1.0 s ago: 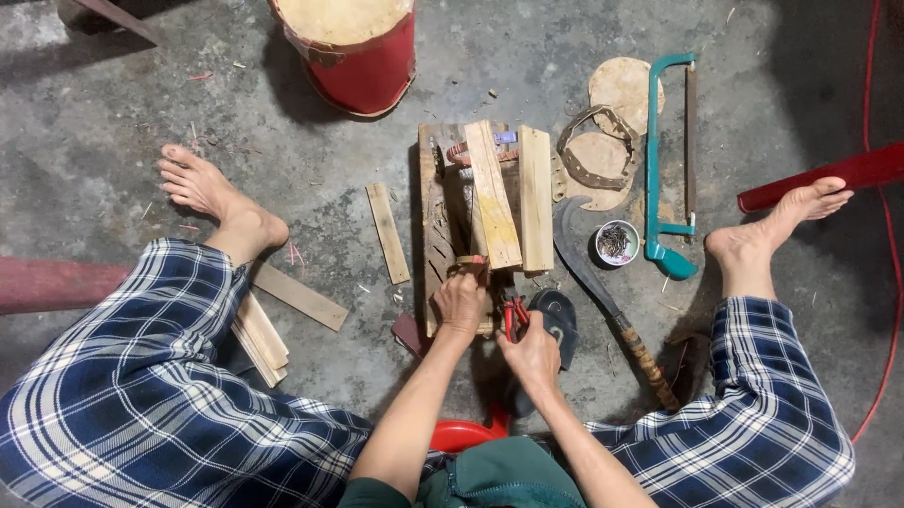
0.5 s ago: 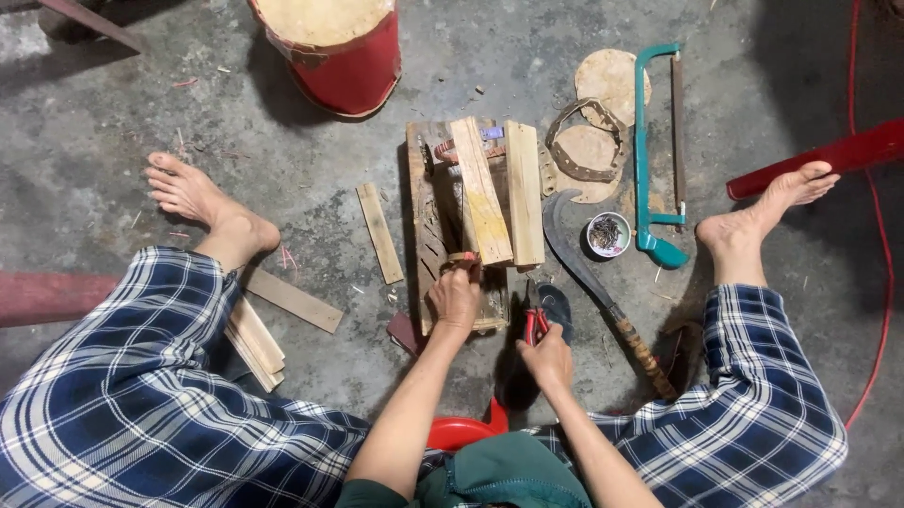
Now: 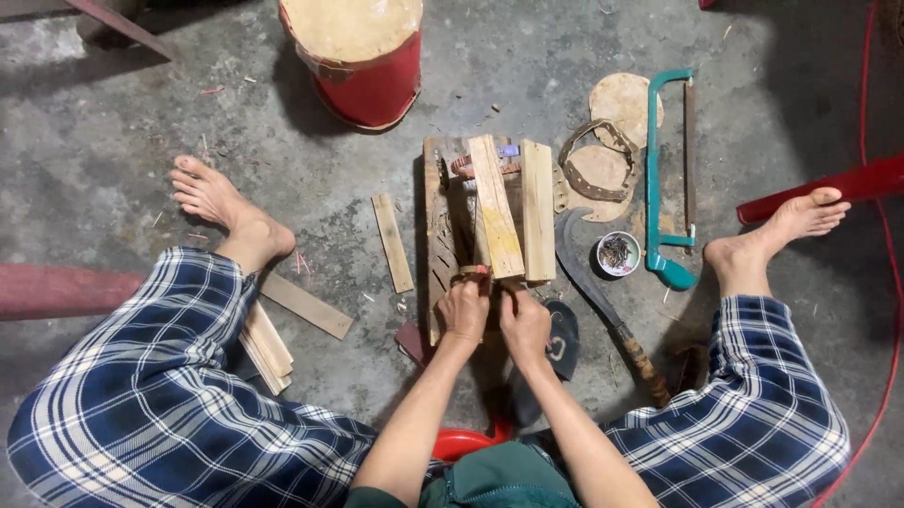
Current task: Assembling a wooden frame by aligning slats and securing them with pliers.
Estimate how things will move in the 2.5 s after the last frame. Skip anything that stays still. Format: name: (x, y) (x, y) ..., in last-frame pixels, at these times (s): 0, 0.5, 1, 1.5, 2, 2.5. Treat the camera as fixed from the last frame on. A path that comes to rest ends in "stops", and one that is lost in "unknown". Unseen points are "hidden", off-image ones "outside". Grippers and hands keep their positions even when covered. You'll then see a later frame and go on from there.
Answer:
red-handled pliers: (513, 299) (540, 329) stops

